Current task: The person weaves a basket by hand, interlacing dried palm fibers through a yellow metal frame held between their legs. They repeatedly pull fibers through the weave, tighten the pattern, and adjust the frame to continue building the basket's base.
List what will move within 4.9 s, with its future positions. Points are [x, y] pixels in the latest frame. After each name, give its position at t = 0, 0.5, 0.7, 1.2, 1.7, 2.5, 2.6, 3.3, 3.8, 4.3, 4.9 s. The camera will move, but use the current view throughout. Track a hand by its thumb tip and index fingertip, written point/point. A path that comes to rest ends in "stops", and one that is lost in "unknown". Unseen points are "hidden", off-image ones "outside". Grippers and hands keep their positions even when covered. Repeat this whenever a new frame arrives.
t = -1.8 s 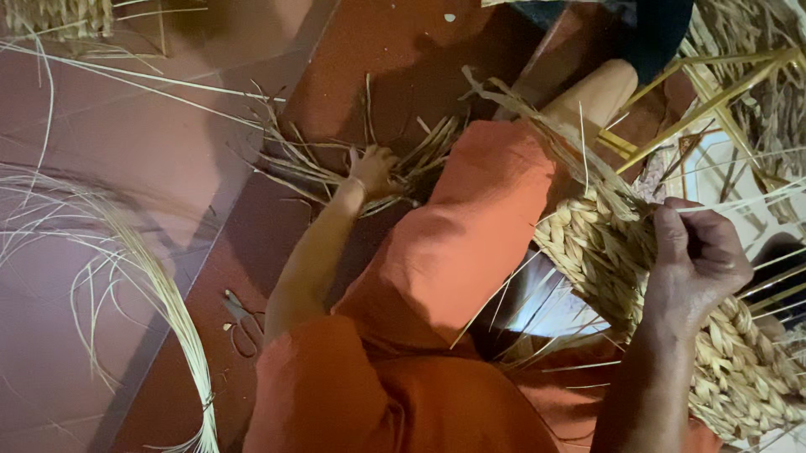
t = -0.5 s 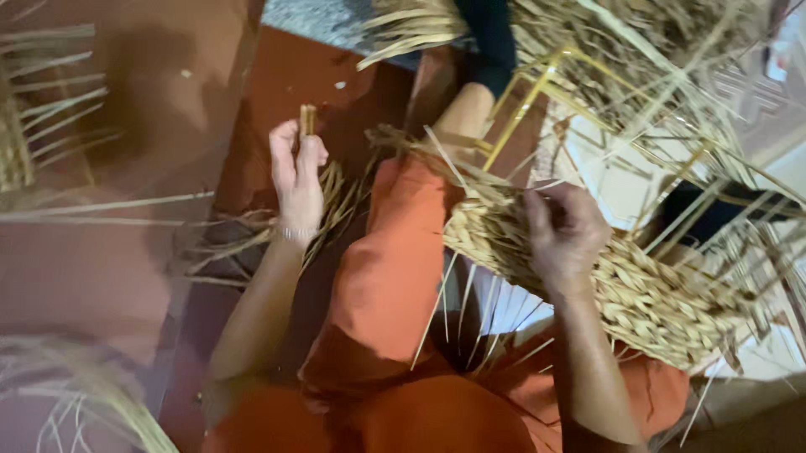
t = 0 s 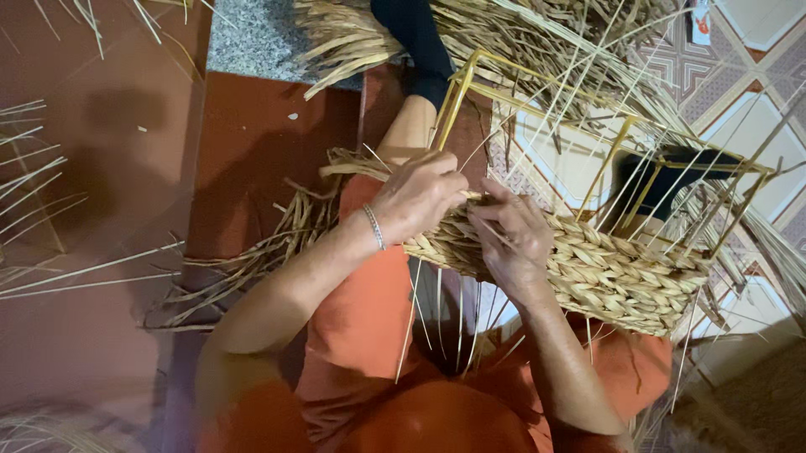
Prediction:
flat dried palm fiber strand: [365, 171] [347, 169] [343, 167] [344, 162] [361, 175] [363, 174] [346, 163] [350, 163] [345, 169] [359, 169] [350, 175]
left hand: [464, 198]/[453, 194] [442, 203]/[438, 191] [432, 205]/[434, 195] [419, 200]/[418, 192] [396, 235]/[392, 231] [361, 257]/[346, 218] [390, 229]/[371, 192] [420, 225]/[420, 216] [337, 240]/[328, 244] [373, 152]/[328, 144] [410, 253]/[409, 239]
right hand: [475, 216]/[481, 215] [474, 175]/[494, 159] [474, 179]/[473, 164] [469, 183]/[470, 179] [468, 184]/[465, 179] [467, 194]/[466, 182] [469, 195]/[461, 181] [471, 190]/[465, 183] [466, 183]/[457, 180] [456, 186]/[461, 184] [464, 187]/[466, 184]

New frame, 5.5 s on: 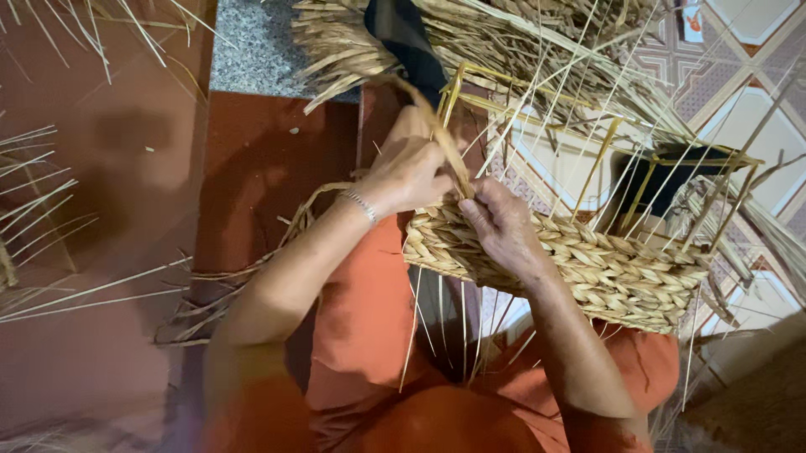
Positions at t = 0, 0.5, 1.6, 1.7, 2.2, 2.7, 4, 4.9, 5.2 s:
flat dried palm fiber strand: [343, 187] [375, 219] [366, 227] [370, 227] [375, 226] [369, 231] hidden hidden hidden
left hand: [444, 174]/[447, 160] [388, 173]/[404, 177] [383, 207]/[367, 192] [397, 221]/[384, 199] [396, 214]/[409, 194] [397, 208]/[394, 204] [409, 156]/[424, 133] [423, 185]/[431, 188] [416, 177]/[416, 182]
right hand: [463, 203]/[466, 196] [452, 184]/[455, 180] [454, 181]/[447, 164] [451, 183]/[435, 173] [452, 188]/[438, 178] [449, 185]/[438, 181] [434, 191]/[439, 183] [410, 183]/[428, 183] [425, 194]/[441, 180]

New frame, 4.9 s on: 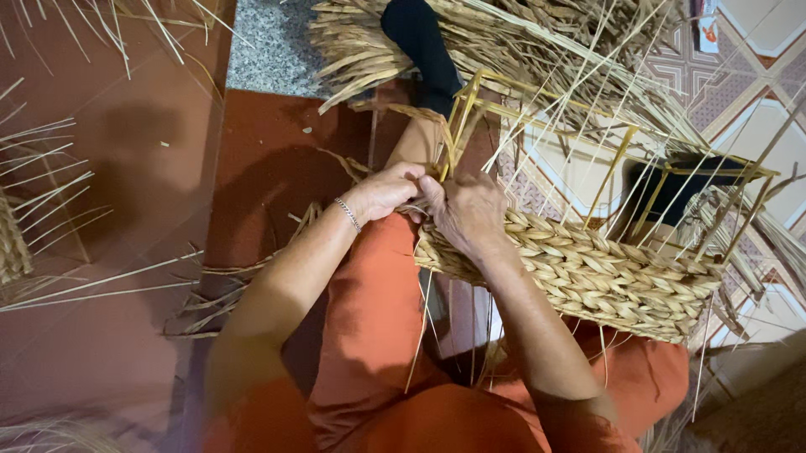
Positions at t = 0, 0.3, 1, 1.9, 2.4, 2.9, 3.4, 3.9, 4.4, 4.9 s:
woven basket on yellow metal frame: [583, 242] [584, 242] [570, 232] [447, 193] [449, 180] [451, 166] [541, 222] [582, 242] stops
bunch of thin pale reeds: hidden hidden hidden [666, 410] [635, 385] [674, 359] [639, 333] [605, 329] [624, 337] [605, 334]
thin pale reed: hidden hidden hidden hidden hidden hidden hidden hidden [423, 175] [522, 327]
left hand: [434, 187]/[441, 191] [427, 179]/[427, 184] [405, 174]/[404, 177] [274, 134]/[258, 111] unknown
right hand: [422, 184]/[439, 185] [436, 196]/[453, 183] [659, 280]/[658, 275] [727, 398]/[724, 390] [626, 387]/[627, 389] [654, 385]/[659, 382] [638, 369]/[651, 366] [602, 360]/[613, 352] [626, 374]/[634, 369] [601, 360]/[613, 354]

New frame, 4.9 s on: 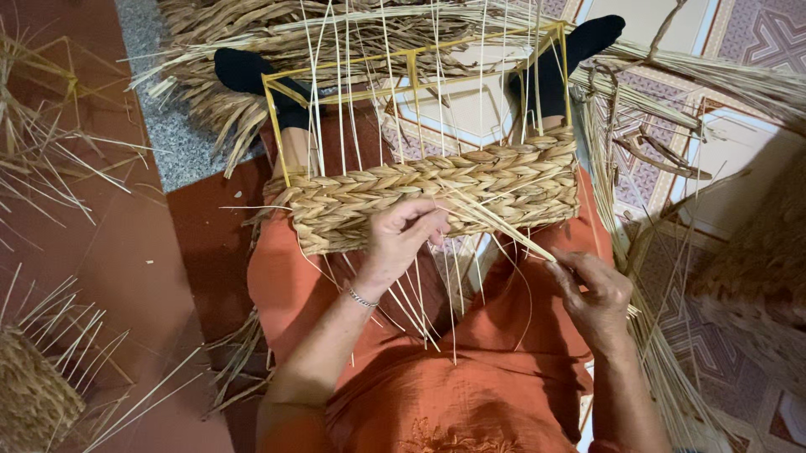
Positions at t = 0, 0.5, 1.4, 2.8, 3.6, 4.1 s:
bunch of thin pale reeds: [519, 237] [682, 248] hidden hidden hidden hidden
thin pale reed: [451, 267] [399, 251] [404, 272] [376, 266] [265, 201] [273, 172]
thin pale reed: [472, 218] [400, 193] [400, 281] [374, 215] [301, 191] hidden
left hand: [440, 214]/[446, 207] [330, 181]/[338, 186] [382, 211]/[390, 203] [378, 230]/[381, 231] [310, 249]/[316, 248] [310, 216]/[317, 204]
right hand: [548, 263]/[555, 252] [673, 268]/[680, 263] [509, 187]/[493, 191] [360, 174]/[360, 174] [333, 187]/[316, 189] [327, 168]/[320, 158]

